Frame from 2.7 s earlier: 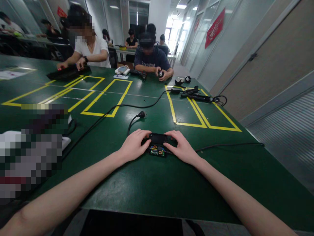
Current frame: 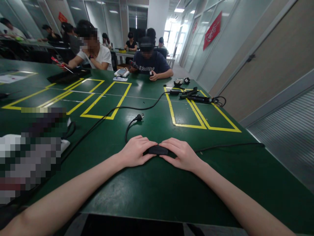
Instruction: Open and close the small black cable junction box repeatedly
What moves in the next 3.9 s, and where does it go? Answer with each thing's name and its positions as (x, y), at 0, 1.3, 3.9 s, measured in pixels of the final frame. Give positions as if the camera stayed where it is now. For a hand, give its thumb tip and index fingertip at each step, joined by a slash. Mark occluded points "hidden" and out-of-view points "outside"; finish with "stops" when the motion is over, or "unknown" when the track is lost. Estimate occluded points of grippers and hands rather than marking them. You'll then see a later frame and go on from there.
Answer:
black junction box base: (158, 153) (165, 155) (218, 130)
left hand: (156, 154)/(158, 146) (159, 154)/(165, 148) (157, 155)/(159, 155)
right hand: (161, 155)/(156, 148) (162, 160)/(163, 148) (225, 123)/(239, 120)

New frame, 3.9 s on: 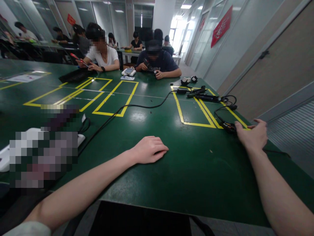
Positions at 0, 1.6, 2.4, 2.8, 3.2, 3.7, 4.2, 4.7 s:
black junction box base: (229, 129) (229, 129) (222, 129) (219, 129) (190, 136) (165, 167) (164, 161) (164, 161)
circuit board with black power cable: (229, 127) (229, 127) (229, 128) (229, 128) (198, 130) (171, 158) (170, 148) (170, 145)
left hand: (166, 151)/(168, 152) (166, 152)/(167, 152) (166, 152)/(167, 153) (166, 152)/(167, 153) (165, 151)/(167, 153) (163, 160)/(165, 156) (165, 161)/(161, 139) (160, 156)/(162, 143)
right hand: (235, 122)/(250, 119) (223, 128)/(227, 130) unknown

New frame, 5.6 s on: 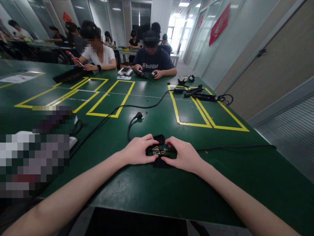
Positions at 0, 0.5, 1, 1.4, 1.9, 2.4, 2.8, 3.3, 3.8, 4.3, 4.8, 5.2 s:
black junction box base: (161, 163) (161, 163) (161, 163) (161, 163) (161, 163) (161, 163) (161, 163) (161, 163) (159, 153) stops
circuit board with black power cable: (160, 151) (159, 147) (160, 143) (159, 142) (158, 140) (159, 140) (159, 141) (161, 151) (161, 147) (161, 149) stops
left hand: (156, 156)/(159, 145) (155, 152)/(156, 143) (149, 141)/(145, 144) (146, 137)/(133, 146) (147, 138)/(134, 146) (148, 141)/(139, 147) (147, 138)/(141, 145) (150, 142)/(136, 152) (149, 141)/(141, 149) (152, 144)/(144, 152) (152, 145)/(148, 149) (152, 143)/(155, 141)
right hand: (163, 157)/(165, 147) (162, 153)/(163, 145) (173, 147)/(171, 143) (171, 146)/(169, 148) (171, 145)/(169, 146) (170, 144)/(168, 147) (171, 144)/(172, 149) (172, 148)/(173, 156) (172, 145)/(173, 152) (174, 152)/(173, 156) (170, 147)/(169, 152) (168, 145)/(167, 145)

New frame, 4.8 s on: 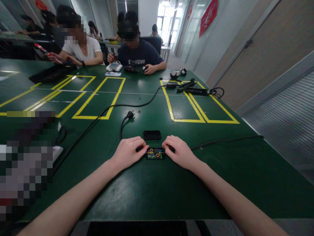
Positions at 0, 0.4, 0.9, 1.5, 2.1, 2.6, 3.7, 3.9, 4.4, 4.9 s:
black junction box lid: (152, 135) (152, 135) (155, 138) (155, 141) (157, 148) (156, 150) (155, 151) (155, 152) (157, 150) (159, 153)
left hand: (147, 146)/(143, 150) (146, 144)/(150, 141) (151, 153)/(154, 144) (150, 153)/(150, 150) (145, 149)/(149, 148) (142, 151)/(151, 148) (148, 155)/(156, 144) (152, 157)/(155, 145) (154, 156)/(158, 146) (155, 159)/(159, 151)
right hand: (165, 146)/(165, 151) (163, 144)/(162, 145) (163, 144)/(159, 143) (164, 147)/(157, 140) (165, 151)/(161, 150) (161, 159)/(164, 153) (158, 158)/(152, 147) (158, 158)/(153, 150) (159, 158)/(155, 149) (161, 168)/(160, 154)

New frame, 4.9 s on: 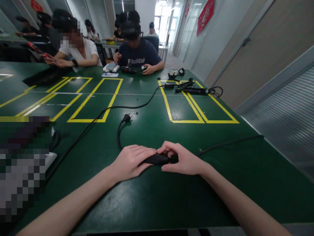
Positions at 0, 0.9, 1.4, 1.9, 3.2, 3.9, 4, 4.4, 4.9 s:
black junction box lid: (156, 158) (247, 103) (227, 116) (217, 122) hidden (220, 119) stops
black junction box base: (156, 163) (247, 106) (226, 119) (216, 125) stops
circuit board with black power cable: (153, 160) (153, 160) (153, 160) (153, 160) (153, 160) (217, 124) (217, 125) (219, 127) (225, 125)
right hand: (159, 173)/(159, 158) (252, 105)/(233, 106) unknown

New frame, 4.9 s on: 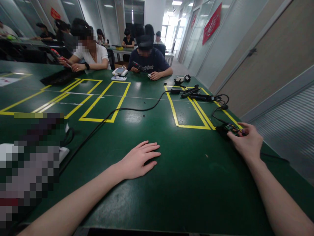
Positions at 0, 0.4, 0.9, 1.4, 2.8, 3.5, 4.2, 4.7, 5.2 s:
black junction box lid: (227, 125) (227, 125) (227, 125) (220, 126) (152, 144) (153, 141) stops
black junction box base: (222, 132) (222, 132) (222, 132) (213, 133) (154, 174) (155, 162) stops
circuit board with black power cable: (235, 130) (240, 128) (229, 129) (220, 130) (154, 156) (153, 151) (153, 149) (154, 149) (154, 159)
left hand: (156, 163)/(162, 156) (156, 163)/(163, 157) (155, 163)/(162, 157) (156, 163)/(162, 156) (152, 171)/(152, 150) (148, 156)/(153, 147) (143, 147)/(141, 148) (146, 143)/(139, 151) (149, 148)/(137, 159)
right hand: (227, 132)/(234, 126) (235, 128)/(234, 130) unknown

